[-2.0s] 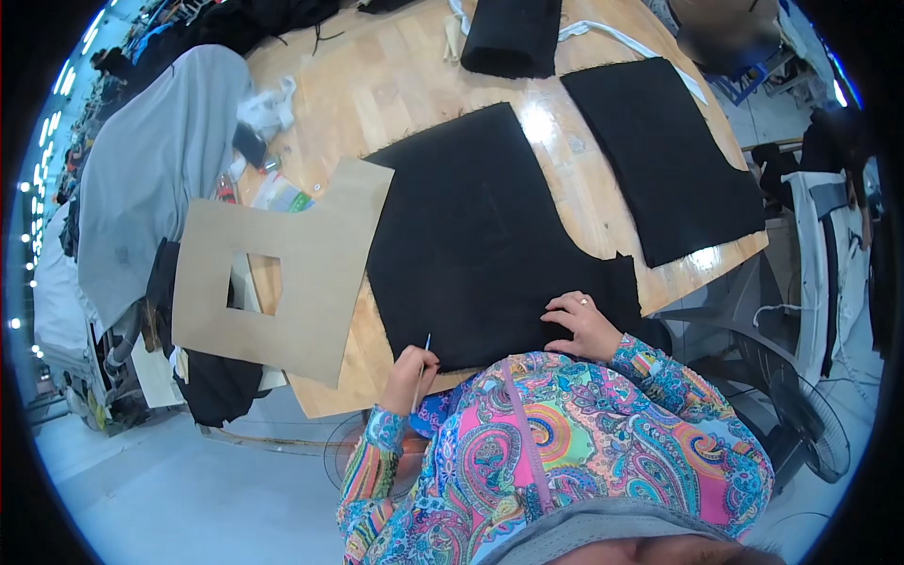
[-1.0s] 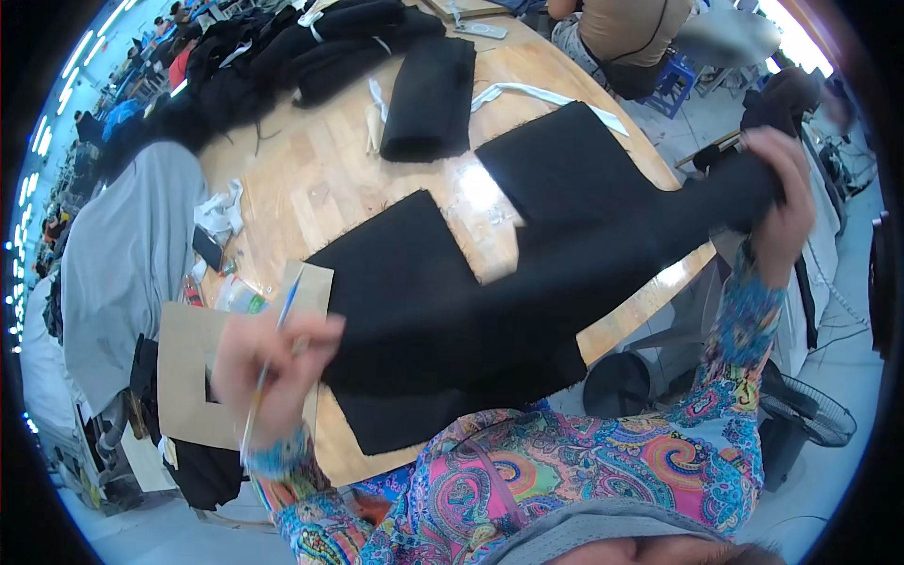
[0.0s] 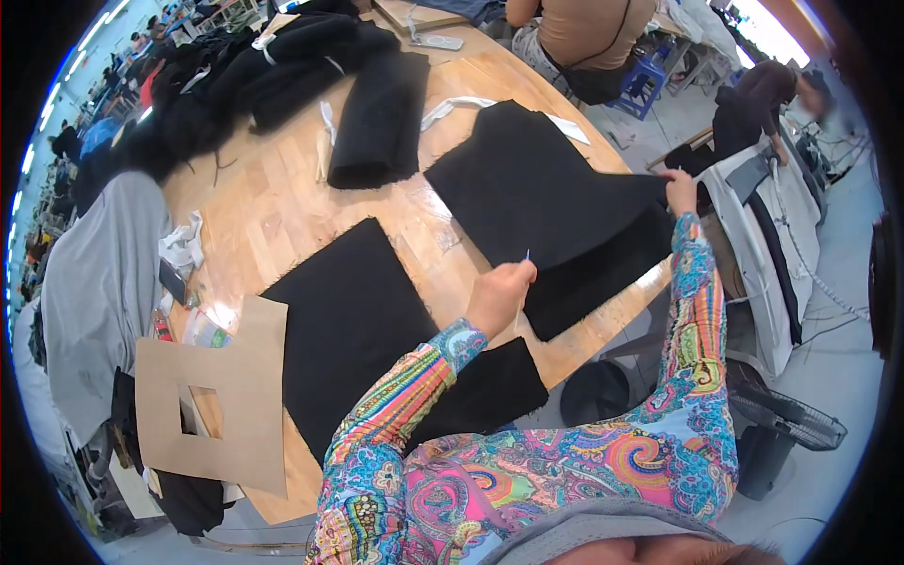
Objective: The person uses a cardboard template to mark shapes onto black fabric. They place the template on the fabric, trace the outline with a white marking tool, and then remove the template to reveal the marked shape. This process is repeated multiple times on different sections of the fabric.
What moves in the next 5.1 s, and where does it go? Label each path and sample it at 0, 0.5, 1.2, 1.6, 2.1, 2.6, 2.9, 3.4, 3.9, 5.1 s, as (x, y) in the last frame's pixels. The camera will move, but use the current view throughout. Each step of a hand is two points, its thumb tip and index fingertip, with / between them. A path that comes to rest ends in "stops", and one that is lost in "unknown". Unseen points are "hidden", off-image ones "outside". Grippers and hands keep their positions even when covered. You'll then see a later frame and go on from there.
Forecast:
cardboard template with pocket cutout: (223, 400) (223, 400) (223, 400) (223, 400) (236, 404) (232, 415) (164, 421) (259, 369) (389, 353) (381, 357)
thin white marking pen: (525, 275) (552, 318) (393, 377) (261, 472) (245, 491) (235, 502) (253, 485) (287, 451) (324, 415) (324, 427)
black fabric panel: (537, 195) (547, 219) (553, 214) (529, 225) stops
black fabric panel: (367, 339) (367, 339) (367, 339) (367, 339) (367, 339) (367, 339) (367, 339) (367, 339) (367, 339) (393, 334)
left hand: (527, 280)/(527, 279) (551, 325)/(552, 325) (413, 363)/(403, 367) (262, 451)/(262, 456) (250, 472)/(239, 485) (228, 482)/(225, 492) (187, 511)/(192, 528) (194, 449)/(186, 459) (325, 396)/(316, 396) (327, 411)/(319, 415)
right hand: (671, 180)/(662, 172) (672, 238)/(664, 229) (469, 185)/(470, 184) (461, 157)/(466, 153) (394, 264)/(391, 250) (298, 302)/(303, 280) (314, 282)/(315, 262) (447, 223)/(430, 212) (475, 280)/(474, 257) (422, 233)/(430, 229)

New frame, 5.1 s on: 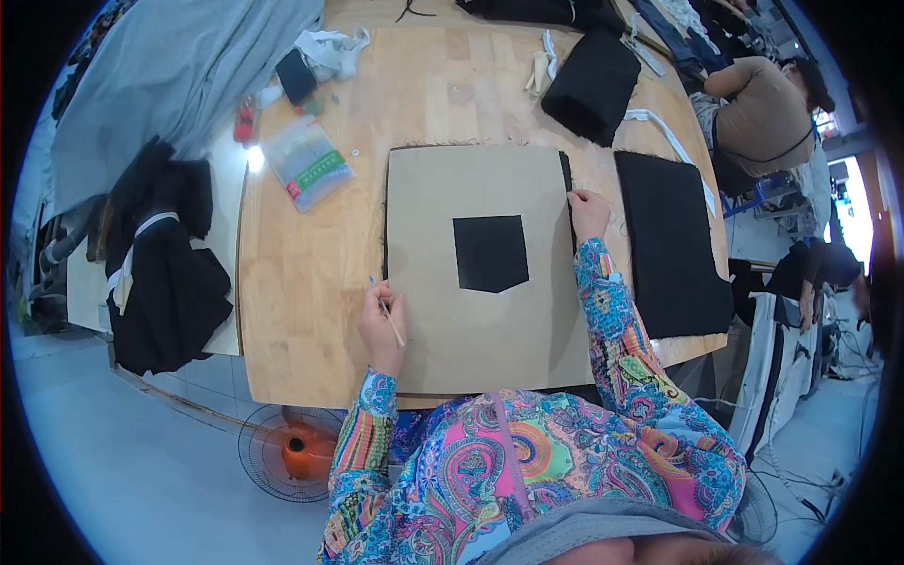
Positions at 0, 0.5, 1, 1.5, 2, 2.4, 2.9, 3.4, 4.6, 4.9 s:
cardboard template with pocket cutout: (487, 273) (424, 273) (435, 270) (478, 270) (492, 267) (489, 269) (486, 267) stops
thin white marking pen: (387, 312) (305, 304) (323, 311) (374, 295) (405, 292) (410, 360) (403, 367) (393, 369) (397, 372) (398, 375)
black fabric panel: (490, 258) (527, 236) (531, 234) (481, 263) stops
left hand: (400, 297)/(388, 296) (329, 296)/(316, 294) (339, 295)/(327, 295) (393, 287)/(382, 284) (416, 285)/(405, 278) (420, 347)/(409, 342) (410, 350)/(404, 350) (402, 353)/(398, 355) (409, 358)/(403, 360) (408, 358)/(403, 360)
right hand: (569, 192)/(573, 193) (558, 186)/(566, 188) (561, 191)/(568, 192) (573, 197)/(583, 176) (484, 214)/(486, 182) (458, 228)/(459, 197) (456, 225)/(459, 193) (429, 209)/(434, 173) stops

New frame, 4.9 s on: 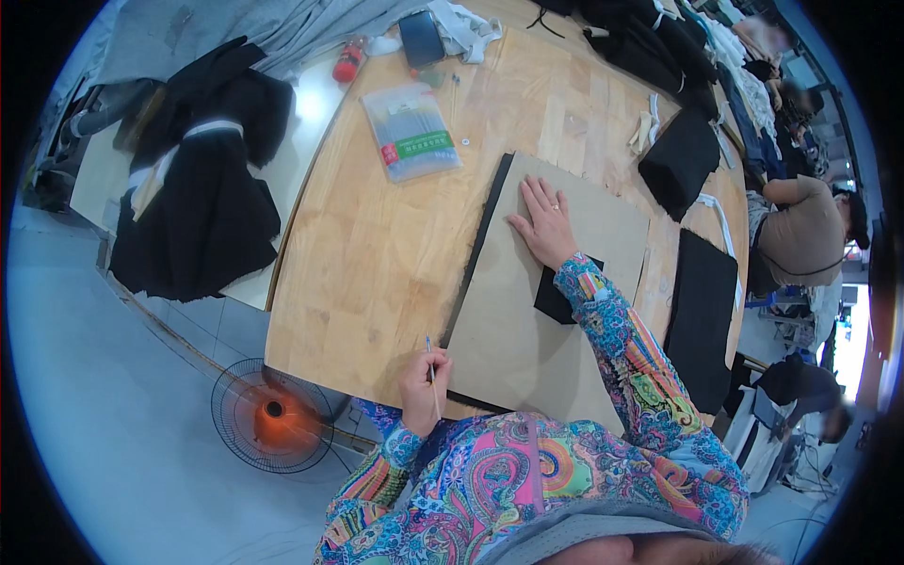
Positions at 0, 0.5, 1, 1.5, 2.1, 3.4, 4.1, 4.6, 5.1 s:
thin white marking pen: (432, 376) (427, 383) (418, 383) (417, 385) (415, 385) (472, 299) (548, 256) (548, 259) (475, 228)
left hand: (447, 362)/(442, 363) (445, 371)/(437, 374) (435, 372)/(427, 377) (432, 371)/(425, 378) (430, 372)/(422, 379) (478, 302)/(482, 282) (565, 256)/(563, 250) (563, 256)/(559, 248) (504, 231)/(498, 229)
right hand: (509, 218)/(524, 183) (505, 226)/(524, 180) (503, 255)/(527, 177) unknown

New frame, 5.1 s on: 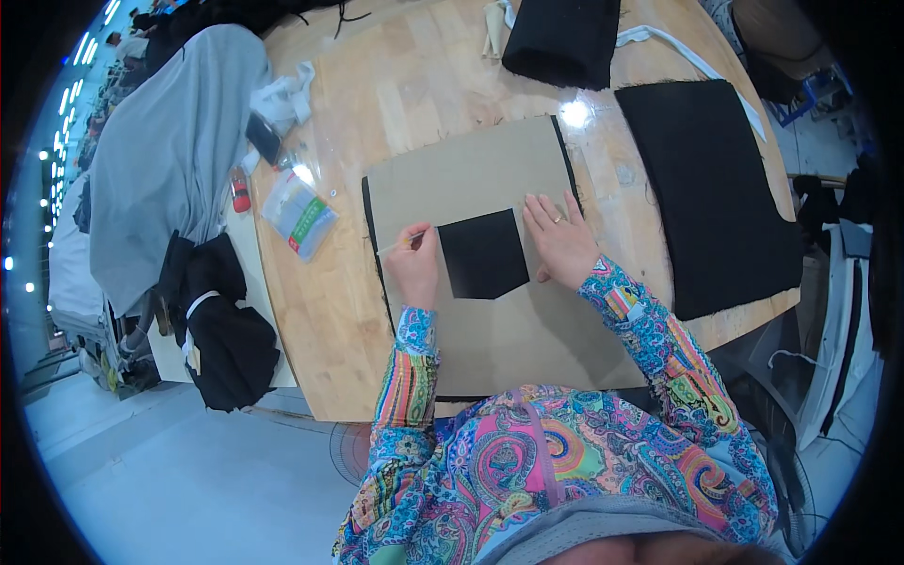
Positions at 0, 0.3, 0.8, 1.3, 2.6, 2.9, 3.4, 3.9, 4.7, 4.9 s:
thin white marking pen: (401, 243) (412, 241) (409, 244) (416, 240) (440, 309) (471, 312) (470, 311) (440, 309) (505, 300) (489, 305)
left hand: (428, 228)/(426, 227) (434, 229)/(431, 227) (428, 230)/(426, 229) (433, 229)/(429, 227) (456, 297)/(453, 293) (484, 303)/(484, 297) (481, 301)/(480, 295) (454, 297)/(452, 293) (518, 287)/(516, 281) (500, 296)/(498, 290)

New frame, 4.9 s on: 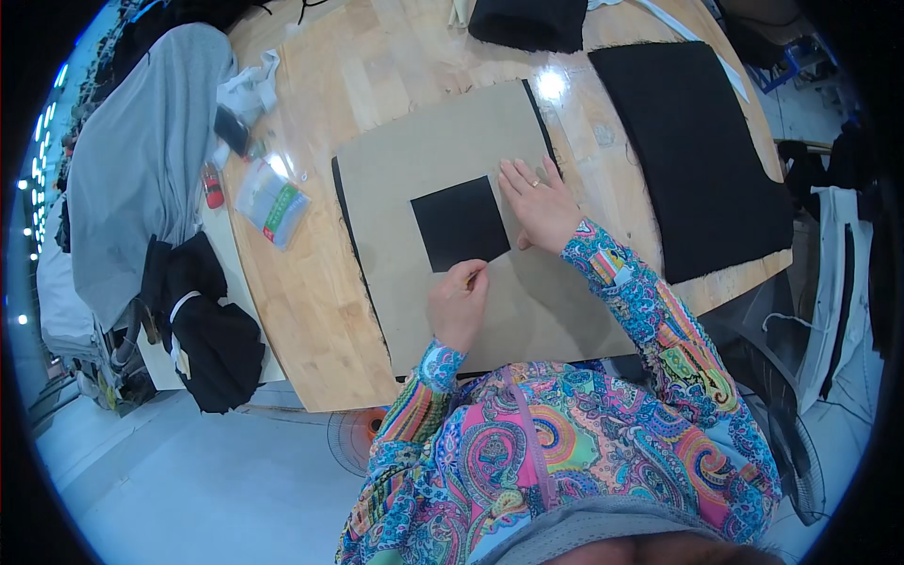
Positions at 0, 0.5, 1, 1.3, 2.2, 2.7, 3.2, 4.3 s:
cardboard template with pocket cutout: (466, 239) (466, 239) (466, 239) (466, 239) (466, 239) (466, 239) (472, 234) (272, 223)
thin white marking pen: (470, 281) (456, 288) (461, 202) (464, 198) (495, 275) (382, 300) (373, 297) (449, 357)
black fabric panel: (462, 229) (462, 229) (462, 229) (462, 229) (462, 229) (462, 229) (462, 229) (476, 244)
left hand: (481, 271)/(479, 265) (469, 278)/(466, 272) (473, 192)/(471, 187) (478, 183)/(474, 179) (505, 261)/(507, 252) (391, 281)/(376, 282) (386, 274)/(373, 285) (455, 359)/(456, 353)

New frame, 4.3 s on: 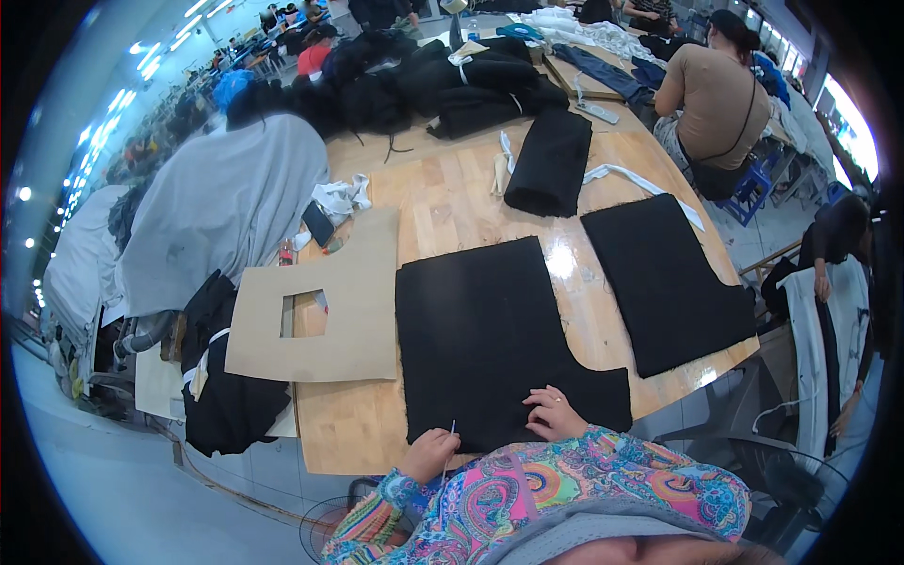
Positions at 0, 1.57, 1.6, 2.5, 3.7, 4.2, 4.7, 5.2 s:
thin white marking pen: (448, 449) (556, 139) (564, 141) (635, 359) (434, 366) (572, 411) (590, 407) hidden
black fabric panel: (487, 346) (645, 175) (648, 164) (659, 286) (649, 282) stops
black fabric panel: hidden (554, 351) (554, 351) (554, 351) (480, 349) (479, 348) (476, 346) (429, 367)
left hand: (453, 453)/(455, 446) (583, 142)/(573, 145) (591, 140)/(581, 143) (631, 372)/(634, 369) (436, 351)/(433, 348) (569, 425)/(568, 416) (583, 428)/(586, 423) (388, 382)/(389, 379)
right hand: (527, 432)/(531, 423) (775, 150)/(766, 133) (784, 145)/(774, 127) (757, 325)/(752, 313) (616, 398)/(630, 389) (547, 270)/(553, 266) (533, 255)/(541, 251) (481, 307)/(476, 295)

